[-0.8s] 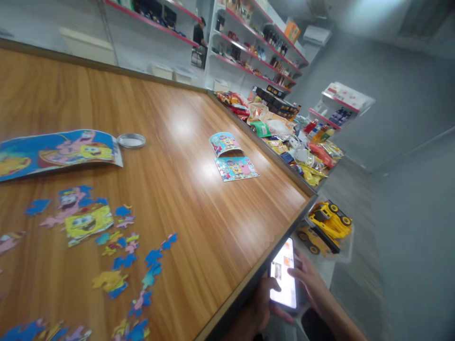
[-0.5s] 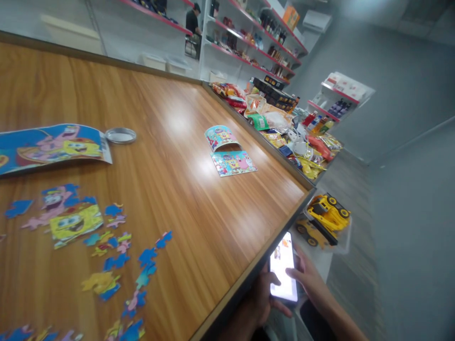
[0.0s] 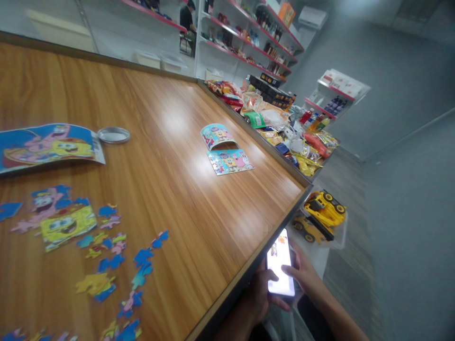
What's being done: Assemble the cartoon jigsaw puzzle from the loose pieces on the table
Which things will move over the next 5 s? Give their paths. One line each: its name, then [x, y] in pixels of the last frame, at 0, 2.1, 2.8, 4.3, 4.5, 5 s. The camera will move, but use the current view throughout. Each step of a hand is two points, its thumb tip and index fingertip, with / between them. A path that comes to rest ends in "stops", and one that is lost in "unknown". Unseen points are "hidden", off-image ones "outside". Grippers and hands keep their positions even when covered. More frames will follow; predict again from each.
right hand: [283, 264]/[284, 237] [117, 188]/[111, 192] [113, 198]/[104, 195] [93, 208]/[71, 198] [95, 206]/[69, 206] [101, 196]/[77, 200]

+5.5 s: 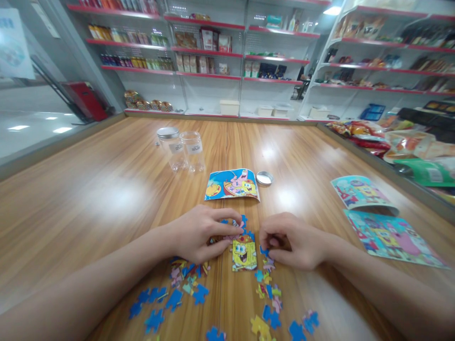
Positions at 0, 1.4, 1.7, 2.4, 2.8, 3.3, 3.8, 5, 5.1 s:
right hand: [277, 257]/[269, 254] [270, 274]/[271, 263] [264, 247]/[269, 248] [258, 246]/[260, 246] [260, 245]/[261, 246] [259, 243]/[262, 244] [260, 244]/[261, 246] [259, 245]/[257, 243] [258, 245]/[258, 244]

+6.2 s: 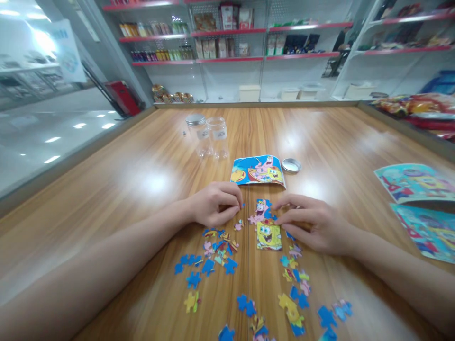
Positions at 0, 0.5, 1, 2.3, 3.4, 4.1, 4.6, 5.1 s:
left hand: [237, 210]/[237, 217] [243, 230]/[242, 225] [239, 220]/[236, 217] [206, 253]/[204, 250] unknown
right hand: [287, 226]/[277, 227] [288, 227]/[280, 227] [288, 227]/[280, 227] [287, 224]/[280, 224] outside/[369, 269] [343, 271]/[325, 231] [357, 275]/[336, 257] outside/[304, 335]

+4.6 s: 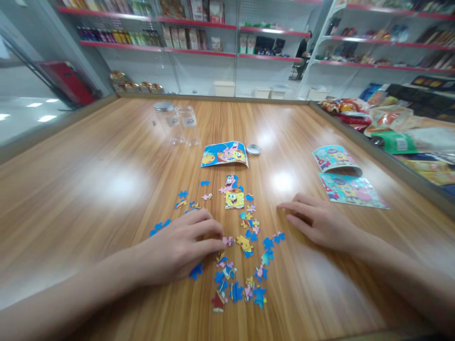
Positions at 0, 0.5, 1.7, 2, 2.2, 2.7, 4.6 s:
left hand: [212, 248]/[230, 247] [195, 243]/[217, 244] [206, 251]/[218, 250] [208, 257]/[225, 255] [208, 257]/[226, 257] [208, 268]/[227, 265] unknown
right hand: [292, 218]/[281, 210] [264, 260]/[252, 255] [263, 275]/[245, 271] [255, 279]/[242, 270] [257, 275]/[242, 264] [255, 274]/[239, 261] [260, 210]/[258, 207]

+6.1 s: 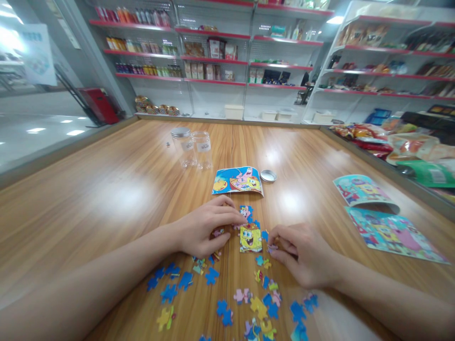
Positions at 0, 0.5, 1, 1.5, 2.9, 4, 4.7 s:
pink and blue puzzle piece: [273, 249] [272, 252] [254, 240] [235, 227] [241, 225] [237, 230] hidden
left hand: [226, 235]/[250, 226] [226, 237]/[251, 231] [230, 240]/[251, 237] [239, 232]/[245, 221] [237, 233]/[247, 223] [230, 243]/[238, 244] [227, 252]/[236, 259]
right hand: [274, 252]/[272, 249] [276, 253]/[273, 251] [277, 257]/[270, 256] [245, 228]/[244, 229] [249, 231]/[247, 233] [252, 235]/[244, 228] [250, 288]/[241, 298]

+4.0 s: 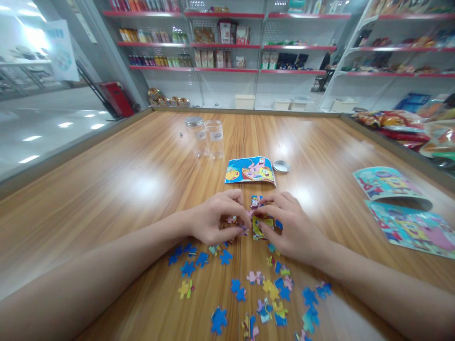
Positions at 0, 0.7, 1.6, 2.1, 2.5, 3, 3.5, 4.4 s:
pink puzzle piece: [255, 278] [253, 278] [249, 269] [249, 265] [250, 250] stops
left hand: [243, 228]/[251, 230] [240, 237]/[249, 244] [240, 233]/[248, 242] [240, 232]/[247, 239] [243, 228]/[249, 233] [243, 219]/[251, 223] [243, 201]/[247, 204] [231, 244]/[234, 257]
right hand: [264, 223]/[256, 216] [263, 271]/[254, 279] [255, 266]/[251, 262] [255, 266]/[257, 261] [257, 241]/[258, 241] [264, 235]/[259, 237] [265, 224]/[261, 227] [267, 230]/[258, 233]

